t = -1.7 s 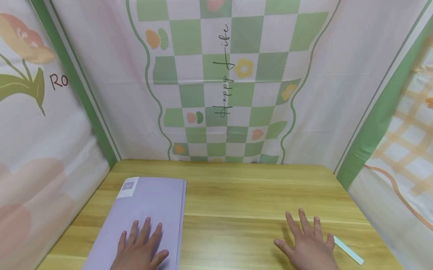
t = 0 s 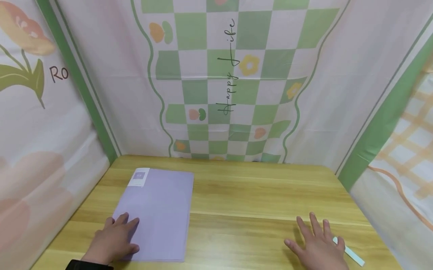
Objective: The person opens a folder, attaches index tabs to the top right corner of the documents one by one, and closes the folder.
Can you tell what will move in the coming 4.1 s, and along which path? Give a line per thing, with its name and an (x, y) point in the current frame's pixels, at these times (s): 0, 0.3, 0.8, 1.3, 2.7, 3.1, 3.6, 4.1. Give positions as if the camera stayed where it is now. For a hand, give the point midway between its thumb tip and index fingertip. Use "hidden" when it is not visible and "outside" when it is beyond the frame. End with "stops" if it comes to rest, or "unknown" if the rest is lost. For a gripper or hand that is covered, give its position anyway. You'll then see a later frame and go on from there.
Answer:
purple folder: (157, 211) (162, 209) (173, 209) (181, 209) (206, 207) (208, 208) (213, 209) (215, 209)
left hand: (145, 239) (153, 237) (164, 236) (173, 235) (198, 237) (200, 240) (204, 241) (207, 241)

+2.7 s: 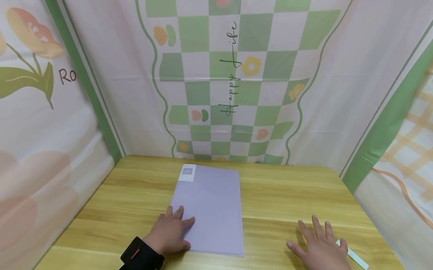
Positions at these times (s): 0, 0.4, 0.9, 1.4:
purple folder: (208, 207) (210, 208) (215, 209) (217, 208)
left hand: (200, 236) (202, 239) (206, 240) (209, 240)

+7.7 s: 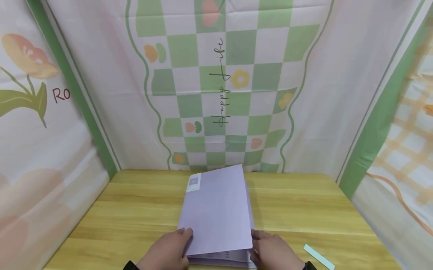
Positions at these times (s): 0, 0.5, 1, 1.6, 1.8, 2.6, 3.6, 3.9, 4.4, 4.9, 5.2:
purple folder: (217, 214) (210, 215) (208, 217) (191, 216) (191, 216) (182, 213) stops
left hand: (195, 251) (185, 235) (186, 227) (145, 207) (146, 213) (171, 245) (204, 243) stops
right hand: (256, 254) (251, 255) (255, 256) (254, 256) (253, 256) (255, 256) (254, 255) (254, 252) (257, 251) (281, 257) (297, 254)

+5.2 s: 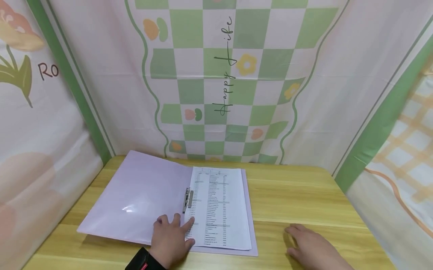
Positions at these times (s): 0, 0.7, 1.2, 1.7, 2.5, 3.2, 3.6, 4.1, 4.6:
light blue index tab pad: (315, 247) (311, 245) (312, 246) (309, 240) (271, 211) (241, 210) (233, 217) stops
left hand: (201, 233) (201, 233) (199, 233) (199, 235) (226, 221) (236, 202) (236, 210) (235, 211) (233, 212)
right hand: (293, 244) (323, 252) (327, 257) (325, 248) (283, 216) (253, 212) (243, 216) (242, 217) (244, 220)

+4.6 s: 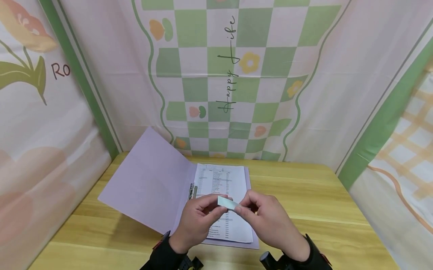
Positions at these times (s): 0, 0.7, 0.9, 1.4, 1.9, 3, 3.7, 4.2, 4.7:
light blue index tab pad: (229, 204) (228, 204) (226, 204) (228, 204) (228, 204) (222, 205) (248, 230) (282, 246) (294, 252)
single light blue index tab: hidden hidden hidden hidden hidden (240, 200) (274, 198) (303, 192) (322, 195)
left hand: (234, 205) (232, 205) (231, 205) (233, 206) (233, 205) (225, 201) (250, 238) (283, 257) (295, 268)
right hand: (244, 213) (243, 214) (242, 214) (244, 214) (244, 214) (256, 212) (292, 209) (320, 199) (341, 204)

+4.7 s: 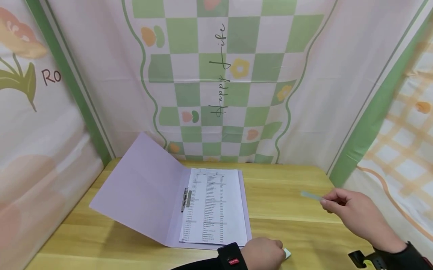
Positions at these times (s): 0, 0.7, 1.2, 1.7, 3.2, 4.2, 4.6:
light blue index tab pad: (286, 254) (297, 253) (307, 255) (317, 258) (314, 257) hidden hidden
single light blue index tab: (312, 196) (319, 198) (322, 197) (324, 198) (283, 183) (249, 184) (247, 177)
left hand: (288, 269) outside unknown
right hand: (330, 204) (337, 205) (340, 205) (341, 206) (297, 185) (264, 188) (256, 185)

